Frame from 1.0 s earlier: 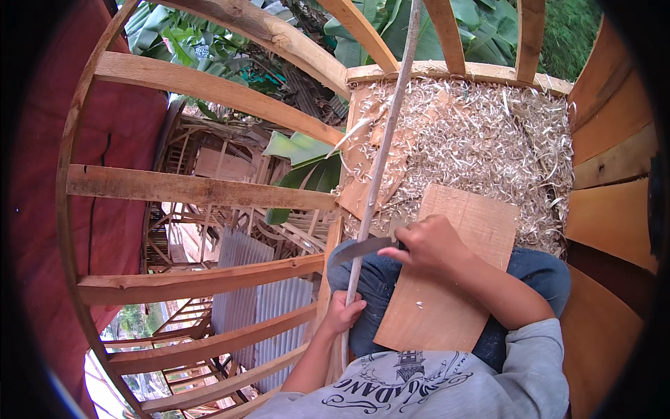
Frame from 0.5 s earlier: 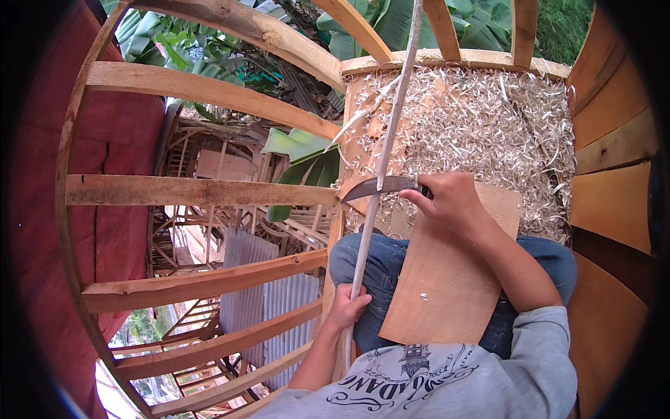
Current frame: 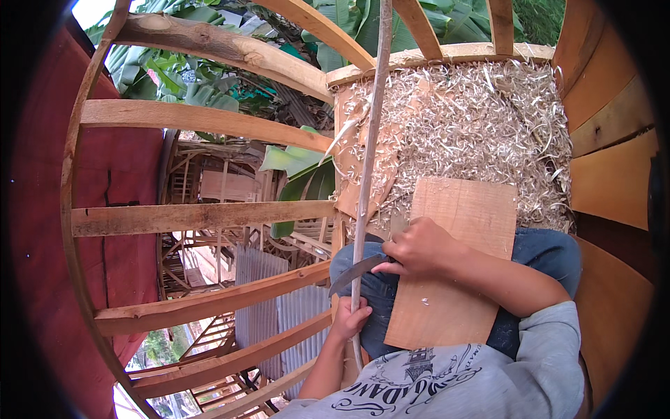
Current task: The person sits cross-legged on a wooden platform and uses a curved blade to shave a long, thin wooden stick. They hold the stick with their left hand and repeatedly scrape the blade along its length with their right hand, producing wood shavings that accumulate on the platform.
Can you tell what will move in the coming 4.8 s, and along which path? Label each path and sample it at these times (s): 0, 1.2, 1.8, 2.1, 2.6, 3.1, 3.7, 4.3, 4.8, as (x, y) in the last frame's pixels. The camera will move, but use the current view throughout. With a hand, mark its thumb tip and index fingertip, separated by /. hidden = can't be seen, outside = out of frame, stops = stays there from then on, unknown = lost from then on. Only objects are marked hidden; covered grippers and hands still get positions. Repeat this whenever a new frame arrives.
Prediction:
long thin wooden stick: (365, 186) (350, 182) (357, 178) (356, 178) (362, 180) (356, 179) (359, 174) (370, 182) (375, 203)
curved knife with wooden handle: (370, 264) (372, 233) (374, 219) (371, 227) (379, 188) (376, 182) (373, 188) (448, 145) (476, 153)
left hand: (371, 307)/(357, 318) (366, 307)/(351, 315) (368, 308)/(353, 315) (368, 310)/(353, 316) (369, 309)/(355, 316) (367, 309)/(354, 315) (367, 309)/(352, 316) (375, 300)/(363, 313) (379, 296)/(371, 310)
right hand: (382, 240)/(406, 232) (398, 249)/(405, 241) (398, 250)/(406, 242) (397, 248)/(406, 240) (400, 228)/(407, 221) (398, 225)/(404, 215) (403, 209)/(409, 203) (479, 172)/(477, 171) (478, 189)/(486, 182)

